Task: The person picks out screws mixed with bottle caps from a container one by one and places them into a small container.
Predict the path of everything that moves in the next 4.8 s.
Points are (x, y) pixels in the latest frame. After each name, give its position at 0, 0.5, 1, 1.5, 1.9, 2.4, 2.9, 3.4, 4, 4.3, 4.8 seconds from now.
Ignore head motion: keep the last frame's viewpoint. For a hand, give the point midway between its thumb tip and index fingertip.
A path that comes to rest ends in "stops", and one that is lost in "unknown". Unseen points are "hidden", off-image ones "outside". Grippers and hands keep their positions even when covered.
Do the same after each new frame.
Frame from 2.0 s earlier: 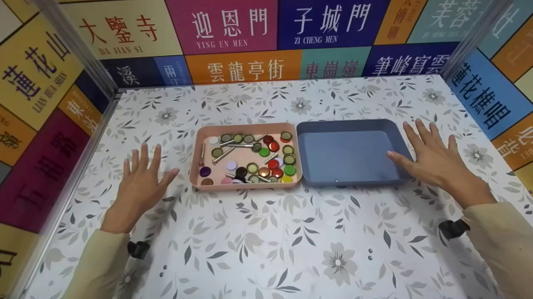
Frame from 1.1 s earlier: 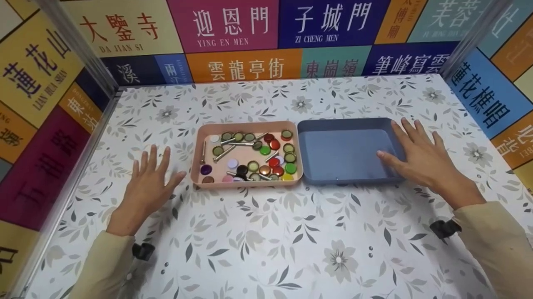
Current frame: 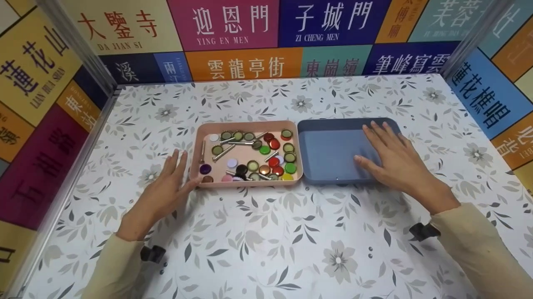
left hand: (199, 160) (210, 157) stops
right hand: (364, 138) (351, 140) (337, 141) (323, 145) (307, 146) (288, 152) (281, 157) (271, 163) (269, 171) (269, 172) (275, 173)

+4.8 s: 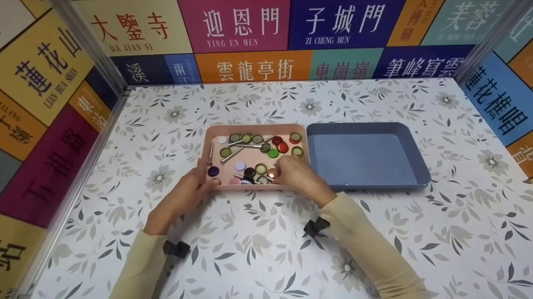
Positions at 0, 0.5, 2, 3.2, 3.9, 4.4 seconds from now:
silver screw: (271, 179) (270, 178) hidden (301, 146) (313, 137) (316, 133)
right hand: (283, 177) (284, 177) (287, 163) (313, 144) (326, 134) (327, 129)

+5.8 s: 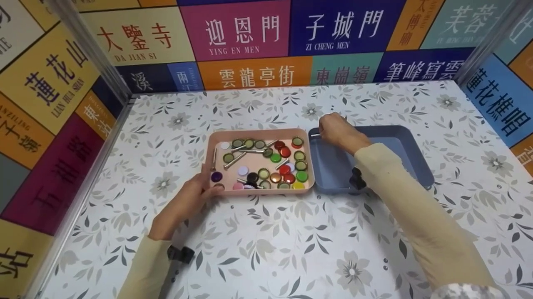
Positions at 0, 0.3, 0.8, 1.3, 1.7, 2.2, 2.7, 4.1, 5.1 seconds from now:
right hand: (332, 129) (331, 132) (330, 136) (330, 137) (331, 137) (323, 134) (313, 132) (290, 156) (288, 159)

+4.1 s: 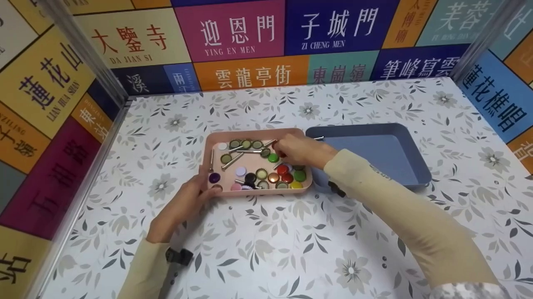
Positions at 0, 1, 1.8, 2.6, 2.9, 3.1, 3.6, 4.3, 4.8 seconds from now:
silver screw: (279, 164) (279, 164) (284, 160) (288, 146) (291, 142) (296, 138) (305, 135) (315, 138) (315, 143)
right hand: (287, 155) (285, 159) (293, 155) (298, 142) (302, 138) (306, 134) (317, 130) (328, 132) (326, 138)

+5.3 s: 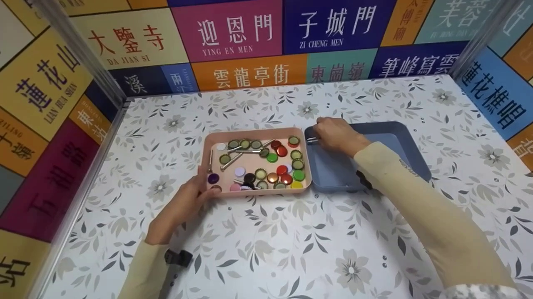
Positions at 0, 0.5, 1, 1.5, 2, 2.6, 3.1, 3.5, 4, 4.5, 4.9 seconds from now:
right hand: (327, 135) (326, 133) (326, 133) (326, 132) (316, 132) (311, 130) (302, 131) (295, 131) (282, 134) (273, 139) (269, 142)

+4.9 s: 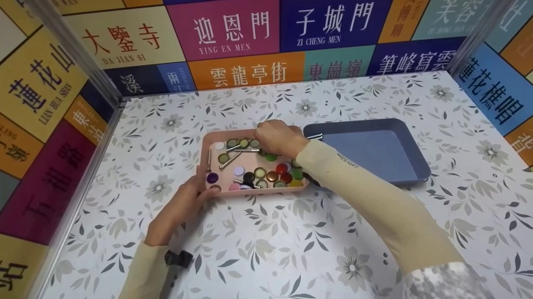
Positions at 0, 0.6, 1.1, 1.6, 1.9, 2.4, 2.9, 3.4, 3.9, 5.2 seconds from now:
long silver screw: (247, 150) (247, 150) (247, 150) (247, 151) (247, 150) (246, 146) (248, 141) (250, 139) (255, 138) (270, 135)
right hand: (268, 140) (262, 144) (260, 146) (262, 145) (263, 145) (264, 141) (265, 136) (266, 135) (272, 134) (289, 130)

